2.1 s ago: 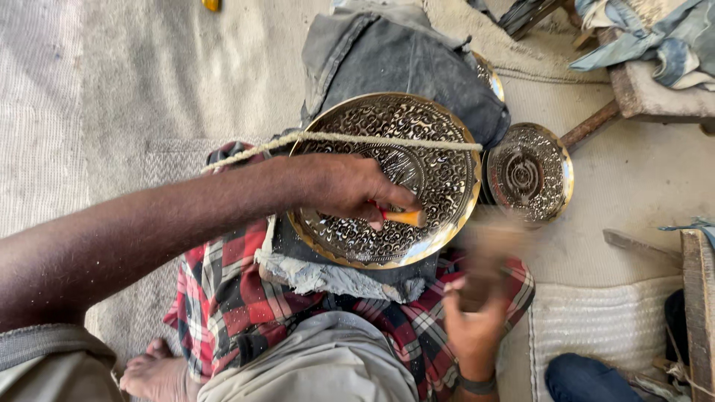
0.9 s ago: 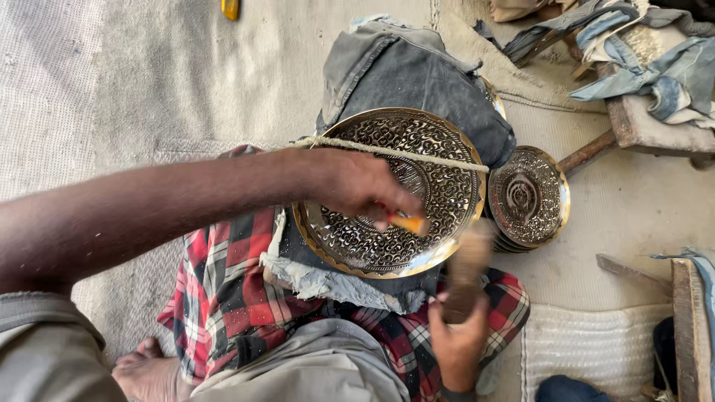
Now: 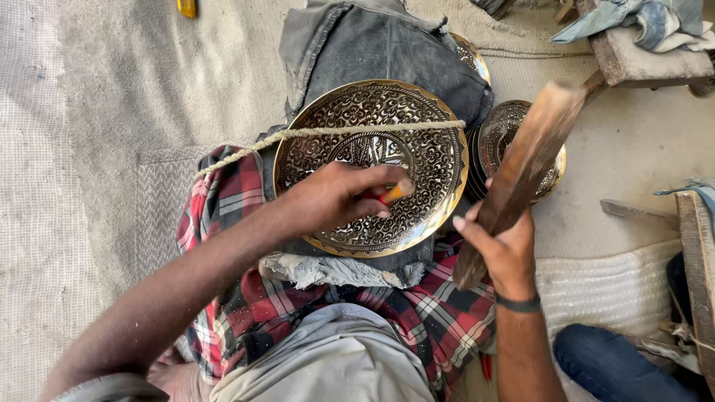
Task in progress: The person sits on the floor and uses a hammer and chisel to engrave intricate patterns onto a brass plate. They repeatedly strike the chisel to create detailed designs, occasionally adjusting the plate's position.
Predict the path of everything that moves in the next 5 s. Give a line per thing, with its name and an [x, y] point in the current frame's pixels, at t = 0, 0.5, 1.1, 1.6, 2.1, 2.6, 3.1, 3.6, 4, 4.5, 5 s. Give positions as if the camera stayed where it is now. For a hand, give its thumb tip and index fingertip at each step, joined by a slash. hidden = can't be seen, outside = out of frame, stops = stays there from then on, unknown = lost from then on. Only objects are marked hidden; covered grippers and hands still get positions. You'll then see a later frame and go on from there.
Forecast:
orange-handled chisel: [393, 193] [400, 201] [400, 200] [397, 204] [393, 208] [391, 211] [390, 212] [406, 115] [321, 133] [346, 14] [305, 71]
wooden mallet stick: [520, 179] [473, 226] [554, 243] [543, 250] [493, 239] [448, 240] [516, 259] [483, 271] [406, 308] stops
engraved brass plate: [371, 168] [371, 168] [371, 168] [371, 168] [371, 168] [371, 168] [371, 168] [371, 168] [371, 168] [364, 176] [453, 255]
pale twisted rope: [333, 131] [333, 131] [333, 131] [333, 131] [333, 131] [333, 131] [333, 131] [333, 131] [378, 135] [381, 81] [364, 110]
left hand: [387, 216]/[409, 178] [391, 218]/[418, 184] [387, 219]/[416, 194] [380, 224]/[412, 198] [378, 223]/[412, 198] [374, 223]/[409, 202] [369, 225]/[407, 207] [386, 149]/[400, 115] [304, 156]/[320, 120] [344, 47]/outside [302, 99]/[299, 55]
right hand: [460, 221]/[489, 183] [495, 264]/[515, 235] [476, 268]/[510, 238] [469, 274]/[497, 247] [449, 278]/[468, 254] [452, 280]/[474, 247] [450, 275]/[482, 256] [444, 286]/[467, 264] [452, 257]/[464, 232] [414, 195]/[410, 182] [525, 247]/[529, 215]

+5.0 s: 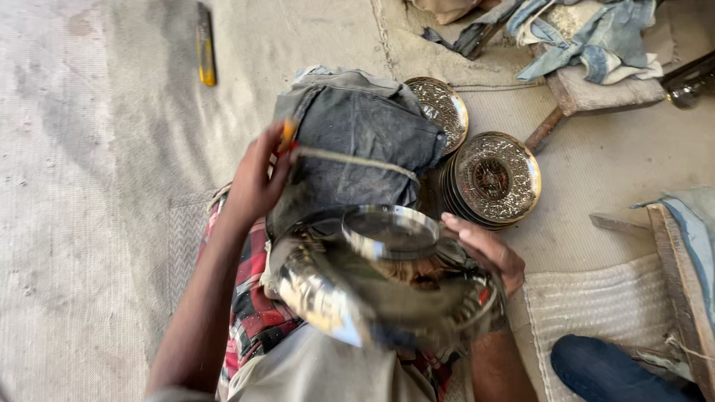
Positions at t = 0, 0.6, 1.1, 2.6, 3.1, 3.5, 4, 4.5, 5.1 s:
orange-handled chisel: [287, 136] [306, 214] [307, 213] [315, 194] [376, 264] [312, 156] [206, 164] [244, 206] [226, 239]
wooden mallet stick: [405, 323] [405, 323] [405, 323] [405, 323] [405, 323] [405, 323] [405, 323] [409, 323] [510, 309]
engraved brass plate: [385, 279] [507, 51] [435, 104] stops
engraved brass plate: [497, 178] [497, 178] [497, 178] [511, 172] [365, 164] [340, 205] [344, 202] [344, 202] [327, 213]
pale twisted rope: [341, 157] [334, 203] [339, 197] [340, 191] [293, 252] [342, 197] [325, 137] [329, 207] [329, 207]
denim-covered work stand: [352, 162] [352, 162] [352, 162] [352, 162] [352, 162] [352, 162] [352, 162] [352, 162] [354, 134]
left hand: [288, 157]/[281, 126] [292, 226]/[297, 203] [294, 222]/[298, 202] [302, 216]/[306, 194] [362, 281]/[366, 257] [292, 166]/[291, 157] [206, 175]/[203, 171] [255, 219]/[249, 201] [242, 245]/[234, 245]
right hand: [465, 266]/[466, 239] [493, 118]/[512, 113] [422, 137]/[416, 137] [558, 197]/[561, 198] [425, 169]/[433, 175] [399, 215]/[398, 207] [438, 177]/[436, 159] [389, 303]/[395, 277] [488, 312]/[513, 315]

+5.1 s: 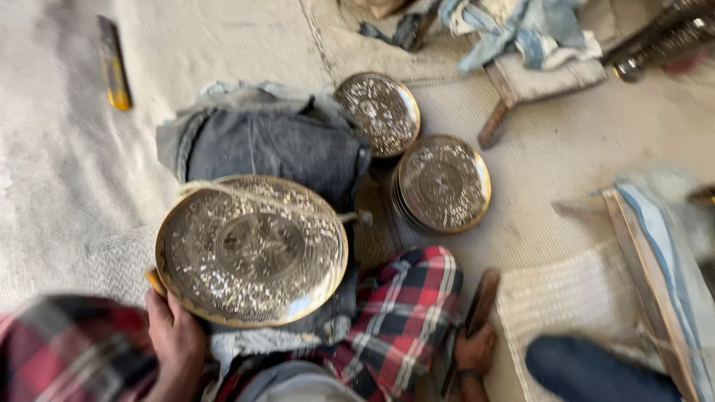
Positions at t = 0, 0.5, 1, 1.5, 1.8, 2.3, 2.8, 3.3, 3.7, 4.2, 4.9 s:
orange-handled chisel: [155, 281] [144, 314] [140, 327] [147, 308] [140, 284] [149, 278] [81, 235] [129, 218] [122, 245] [184, 266] [174, 220]
wooden mallet stick: [475, 322] [464, 309] [468, 318] [473, 329] [455, 336] [443, 353] stops
engraved brass plate: [251, 250] [239, 296] [239, 301] [240, 279] [234, 256] [242, 234] [208, 282] stops
pale twisted rope: [263, 201] [263, 201] [263, 201] [263, 201] [263, 201] [263, 201] [167, 219] [196, 238] [96, 306] [176, 276] [102, 269]
denim-covered work stand: [274, 162] [261, 206] [255, 227] [242, 227] [231, 190] [196, 185] stops
left hand: [172, 286]/[169, 284] [163, 319]/[160, 316] [152, 342]/[160, 338] [158, 315]/[155, 316] [157, 290]/[153, 293] [160, 286]/[164, 290] [84, 251]/[80, 228] [128, 235]/[126, 214] [127, 250]/[126, 239] [149, 257]/[156, 216] [170, 221]/[169, 206]
right hand: [459, 320]/[485, 321] [439, 306]/[464, 301] [432, 287]/[455, 278] [439, 306]/[465, 300] [439, 330]/[466, 330] [341, 228]/[343, 211] [326, 238]/[333, 220] [359, 216]/[348, 211] [359, 285]/[359, 277] [331, 258]/[322, 231] [263, 216]/[263, 205]

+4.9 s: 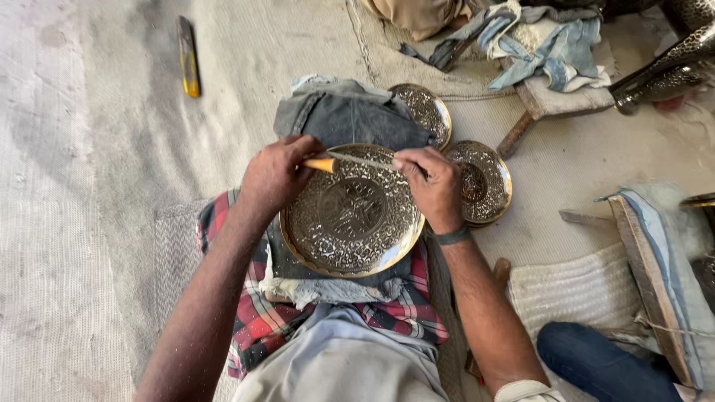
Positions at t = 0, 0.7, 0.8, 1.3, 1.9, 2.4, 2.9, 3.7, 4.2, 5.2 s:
orange-handled chisel: [318, 164] [343, 285] [345, 300] [312, 207] [367, 174] [367, 167] [370, 164] [372, 170] [373, 172] [378, 166]
wooden mallet stick: [492, 307] [492, 307] [492, 307] [490, 334] [535, 330] [440, 188] [493, 134] [488, 180] [487, 183] [524, 146]
pale twisted rope: [355, 159] [333, 154] stops
left hand: [316, 165]/[316, 153] [328, 300]/[325, 286] [344, 313]/[338, 300] [326, 219]/[320, 198] [376, 190]/[364, 159] [375, 186]/[365, 152] [376, 184]/[366, 153] [377, 185]/[369, 152] [379, 187]/[372, 154] [380, 187]/[377, 154]
right hand: [398, 163]/[399, 155] [362, 290]/[367, 270] [350, 305]/[353, 289] [476, 333]/[508, 328] [505, 348]/[528, 333] [480, 230]/[481, 182] [488, 186]/[500, 141] [495, 189]/[499, 153] [498, 187]/[504, 166] [490, 198]/[501, 172]

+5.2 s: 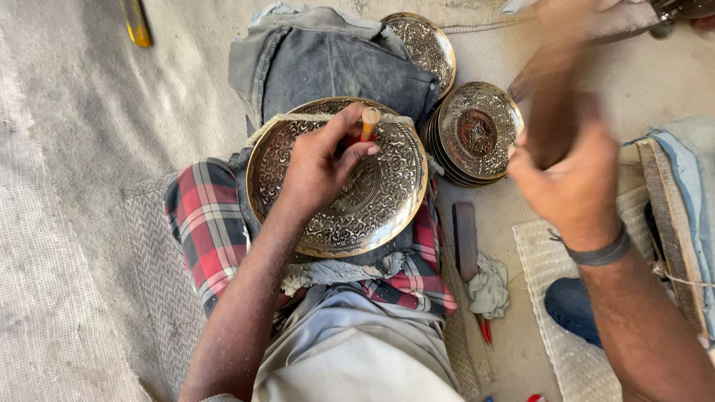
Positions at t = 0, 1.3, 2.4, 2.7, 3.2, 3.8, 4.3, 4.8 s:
wooden mallet stick: [555, 89] [510, 96] [469, 124] [446, 112] [484, 102] [506, 103] [463, 137] [447, 146]
left hand: [372, 153]/[364, 112] [372, 157]/[368, 112] [364, 158]/[355, 113] [365, 159]/[359, 112] [368, 158]/[362, 111] [368, 160]/[365, 114] [369, 161]/[372, 115] [368, 162]/[377, 120]
right hand: [506, 157]/[522, 125] [503, 168]/[523, 123] [488, 187]/[503, 134] [493, 156]/[494, 111] [496, 165]/[514, 109] [496, 186]/[509, 126] [489, 188]/[506, 136] [483, 197]/[500, 152]

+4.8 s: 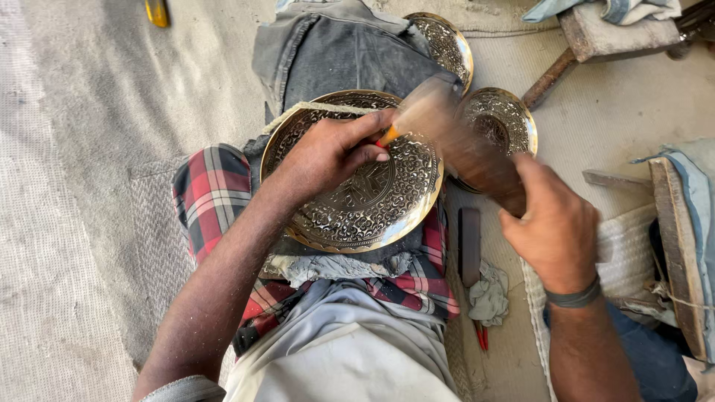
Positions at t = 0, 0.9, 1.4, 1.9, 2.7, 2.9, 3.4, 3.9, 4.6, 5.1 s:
orange-handled chisel: [388, 136] [392, 139] [384, 134] [364, 117] [367, 111] [366, 111] [369, 111] [371, 112] [376, 119] [382, 124]
wooden mallet stick: [467, 148] [529, 142] [471, 170] [466, 133] [496, 79] [558, 77] [589, 83] [522, 85] [480, 102] [473, 131]
left hand: [387, 158]/[400, 116] [386, 162]/[403, 121] [384, 154]/[396, 120] [373, 141]/[360, 100] [374, 135]/[361, 91] [373, 134]/[361, 92] [376, 136]/[366, 91] [377, 138]/[371, 94] [380, 142]/[379, 93] [383, 144]/[379, 92]
right hand: [498, 203]/[522, 158] [483, 209]/[507, 168] [465, 227]/[492, 190] [464, 203]/[503, 149] [511, 155]/[517, 94] [502, 137]/[530, 85] [516, 150]/[555, 80] [510, 169]/[533, 92] [510, 177]/[533, 111] [513, 182]/[538, 114]

